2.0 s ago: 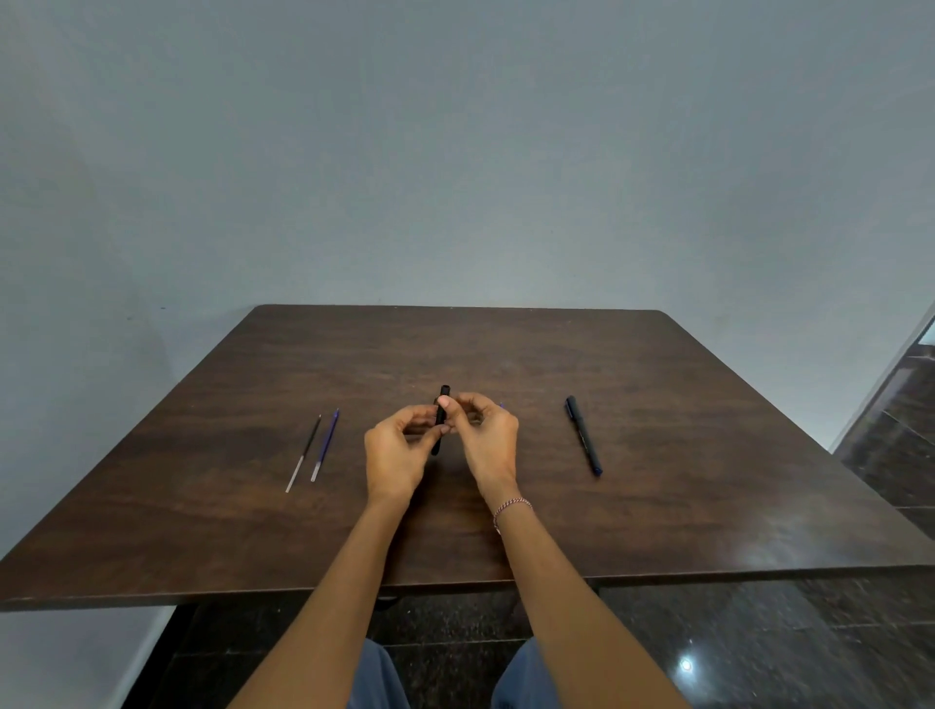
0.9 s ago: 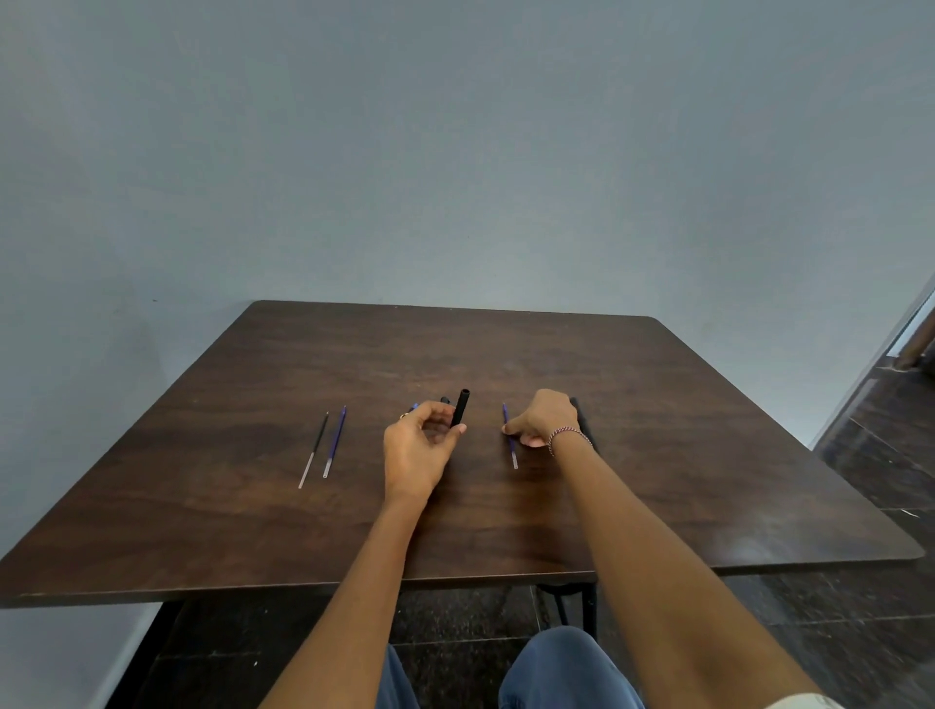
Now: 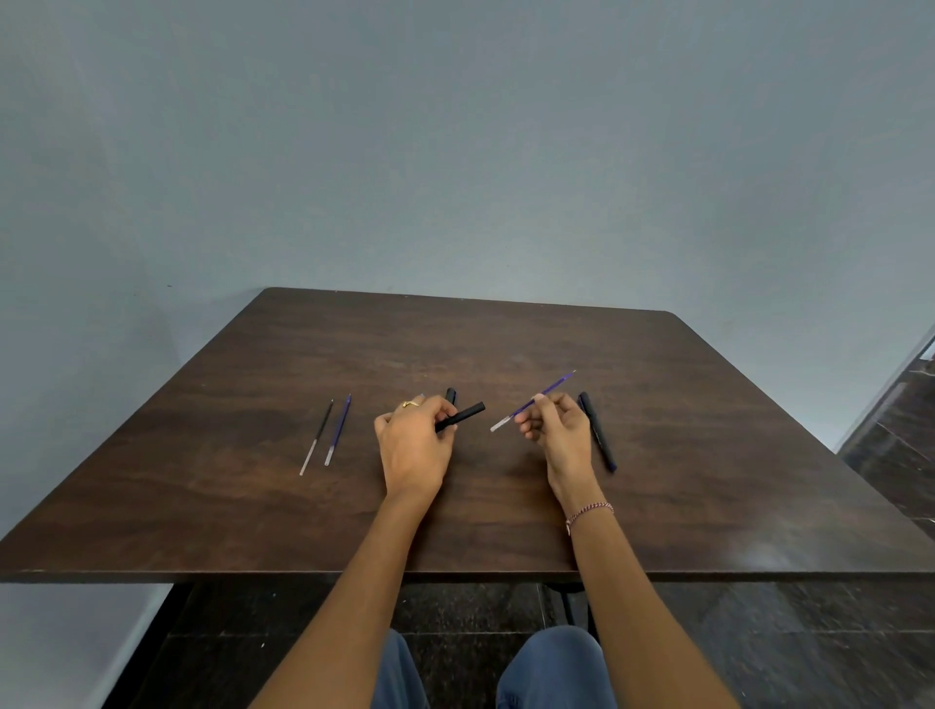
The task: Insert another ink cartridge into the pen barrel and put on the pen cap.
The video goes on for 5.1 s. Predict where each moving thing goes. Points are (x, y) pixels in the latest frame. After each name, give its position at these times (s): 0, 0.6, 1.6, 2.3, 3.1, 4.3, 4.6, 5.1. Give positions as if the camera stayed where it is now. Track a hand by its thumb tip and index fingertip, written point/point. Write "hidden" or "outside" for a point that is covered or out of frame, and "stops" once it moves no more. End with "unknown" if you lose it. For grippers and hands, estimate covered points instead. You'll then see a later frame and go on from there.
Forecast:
black pen barrel: (454, 420) (466, 425) (470, 423) (471, 419) (443, 397) (415, 391) (413, 392) (427, 391)
blue ink cartridge: (533, 401) (547, 393) (532, 392) (494, 393) (455, 367) (422, 362) (420, 361) (431, 361)
blue and black pen tip section: (421, 398) (421, 398) (421, 398) (421, 398) hidden hidden hidden (481, 376)
left hand: (452, 428)/(454, 412) (464, 433)/(466, 420) (471, 430)/(470, 414) (478, 431)/(472, 412) (448, 406)/(439, 392) (422, 399)/(413, 390) (421, 399)/(412, 392) (436, 399)/(424, 388)
right hand: (536, 398)/(535, 406) (553, 389)/(547, 396) (532, 390)/(528, 398) (514, 398)/(535, 355) (505, 393)/(504, 372) (424, 396)/(427, 400) (421, 396)/(424, 395) (479, 380)/(490, 367)

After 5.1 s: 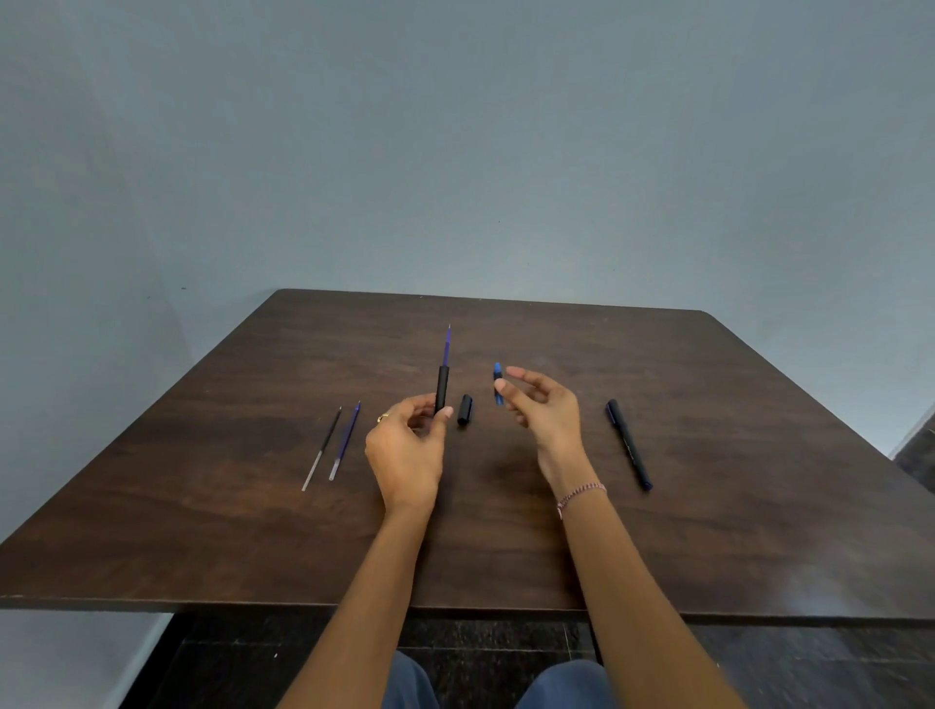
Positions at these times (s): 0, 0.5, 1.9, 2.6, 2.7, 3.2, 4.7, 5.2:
black pen barrel: (440, 399) (482, 423) (476, 427) (477, 430) (477, 430) (489, 429) (503, 451) (504, 453)
blue ink cartridge: (444, 367) (503, 398) hidden hidden hidden hidden hidden hidden
blue and black pen tip section: (498, 383) (555, 389) (528, 394) (531, 395) stops
left hand: (449, 408)/(436, 396) (484, 435)/(478, 420) (481, 438)/(479, 417) (481, 436)/(483, 413) (480, 434)/(482, 413) (491, 444)/(492, 421) (512, 460)/(506, 439) (514, 463)/(508, 442)
right hand: (496, 387)/(508, 373) (548, 389)/(568, 370) (522, 398)/(539, 378) (524, 401)/(538, 381) (522, 404)/(536, 385) (522, 395)/(527, 386) (523, 405)/(531, 374) (541, 389)/(535, 386)

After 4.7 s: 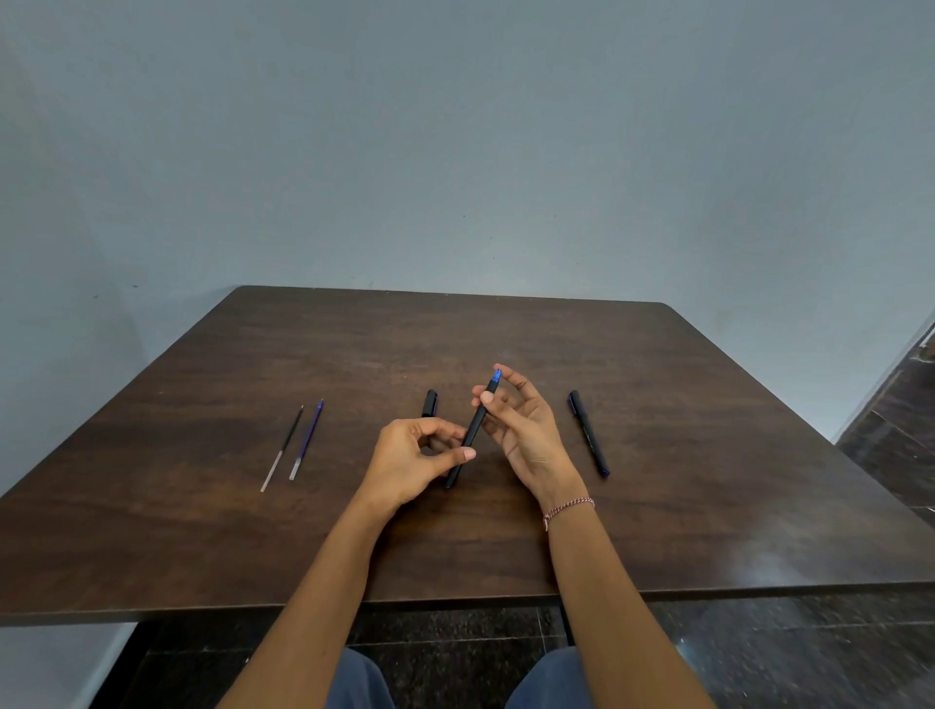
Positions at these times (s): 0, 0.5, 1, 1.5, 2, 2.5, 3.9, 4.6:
black pen barrel: (466, 444) (467, 446) (466, 447) (467, 447) (467, 447) (468, 447) (465, 444) (439, 416)
blue and black pen tip section: (492, 386) (496, 389) (497, 390) (500, 393) (499, 390) (499, 393) (496, 387) (451, 356)
left hand: (475, 453)/(469, 432) (477, 455)/(471, 435) (478, 455)/(472, 434) (478, 456)/(472, 436) (477, 456)/(471, 436) (477, 455)/(470, 436) (475, 451)/(469, 431) (446, 421)/(438, 407)
right hand: (484, 399)/(493, 367) (503, 382)/(496, 379) (501, 384)/(509, 363) (509, 377)/(494, 371) (512, 377)/(495, 368) (507, 377)/(497, 375) (495, 391)/(504, 364) (463, 400)/(455, 386)

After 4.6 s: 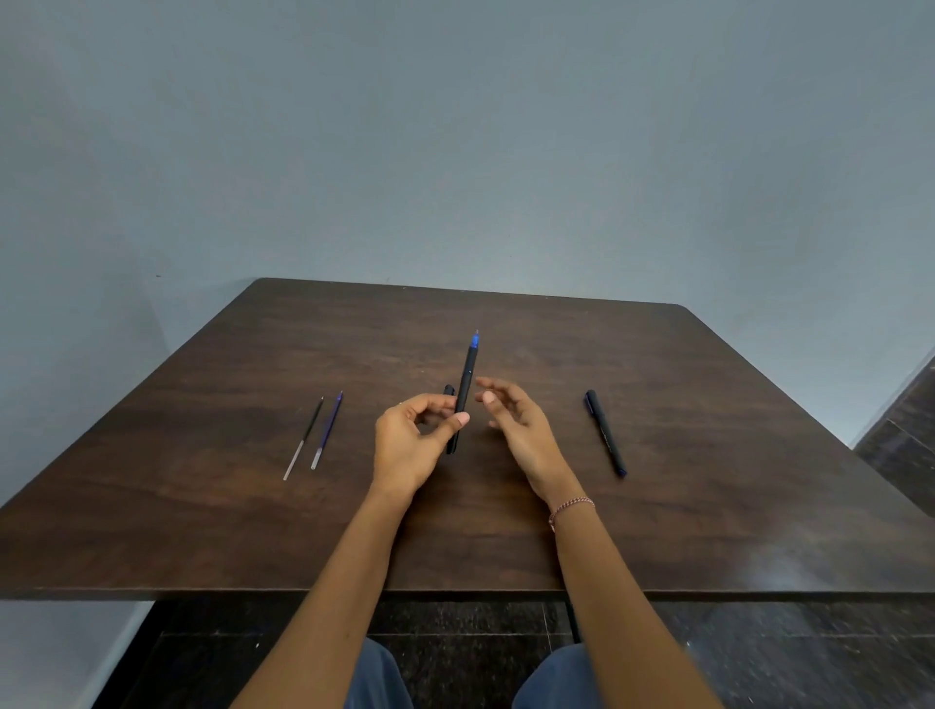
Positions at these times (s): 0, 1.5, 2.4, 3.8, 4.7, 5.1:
black pen barrel: (459, 411) (459, 414) (482, 435) (477, 432) (504, 410) (498, 414)
blue and black pen tip section: (472, 352) (466, 352) (518, 391) hidden hidden hidden
black pen cap with blue clip: (449, 395) (493, 388) (560, 367) (513, 380) (549, 372) (538, 370)
left hand: (465, 416)/(458, 402) (468, 416)/(457, 407) (488, 447)/(482, 431) (485, 443)/(477, 428) (483, 443)/(485, 422) (482, 445)/(485, 423)
right hand: (482, 396)/(474, 382) (499, 398)/(507, 383) (555, 366)/(575, 347) (511, 384)/(516, 356) (525, 388)/(556, 357) (497, 396)/(544, 356)

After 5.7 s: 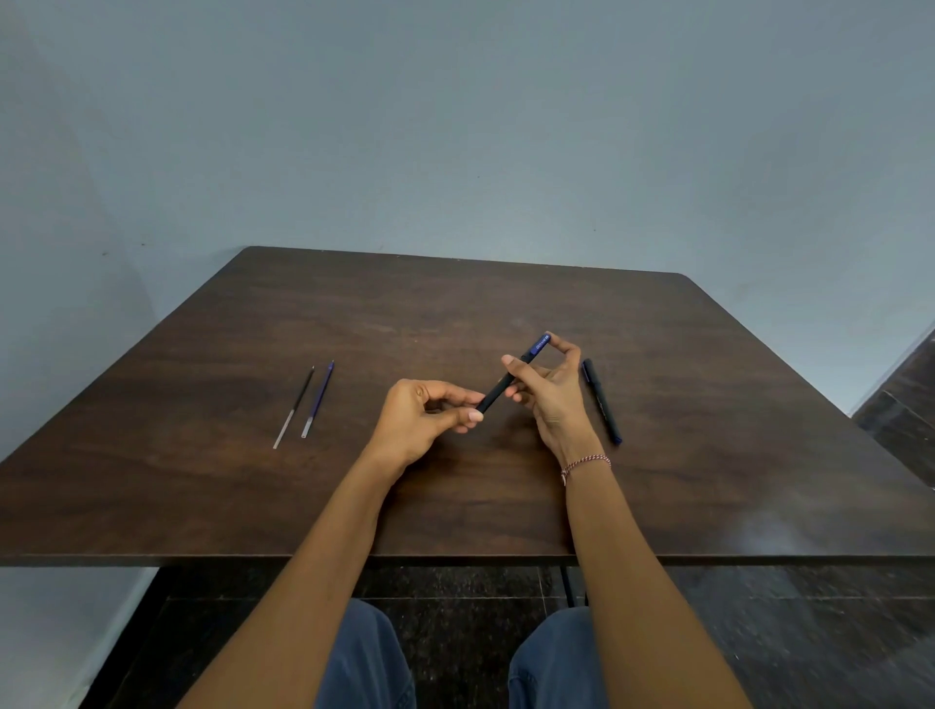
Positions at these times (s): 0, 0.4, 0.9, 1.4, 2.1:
black pen barrel: (497, 390) (501, 394) (501, 409) (579, 398) (595, 415)
black pen cap with blue clip: (536, 348) (534, 351) (510, 357) (570, 353) (589, 373)
left hand: (481, 417)/(485, 396) (487, 429)/(487, 406) (499, 445)/(484, 390) (592, 430)/(538, 360) (606, 443)/(552, 360)
right hand: (503, 360)/(544, 337) (527, 340)/(539, 340) (519, 336)/(511, 351) (584, 319)/(569, 343) (595, 338)/(580, 364)

